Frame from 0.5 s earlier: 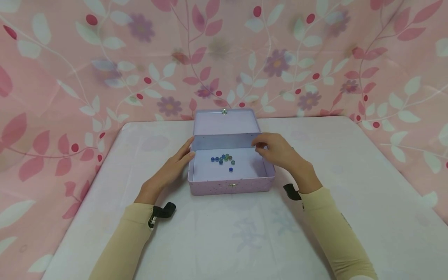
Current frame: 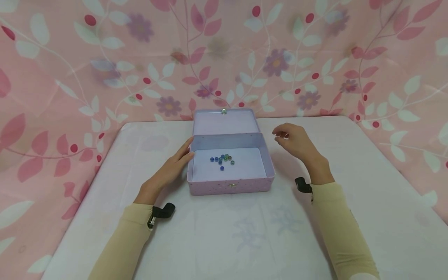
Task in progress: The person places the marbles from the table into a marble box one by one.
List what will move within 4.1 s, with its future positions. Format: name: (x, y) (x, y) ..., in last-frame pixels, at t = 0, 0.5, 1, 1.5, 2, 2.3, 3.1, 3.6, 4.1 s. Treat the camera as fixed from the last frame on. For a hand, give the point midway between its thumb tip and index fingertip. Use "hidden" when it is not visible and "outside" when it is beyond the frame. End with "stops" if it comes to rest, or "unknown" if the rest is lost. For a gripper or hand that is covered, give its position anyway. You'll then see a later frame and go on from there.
small greenish glass marble: hidden hidden hidden (292, 148) (287, 144) (282, 137) (256, 142) (247, 157) (245, 165)
right hand: (274, 136) (284, 139) (288, 145) (293, 150) (287, 143) (280, 137) (254, 144) (245, 159) (244, 167)

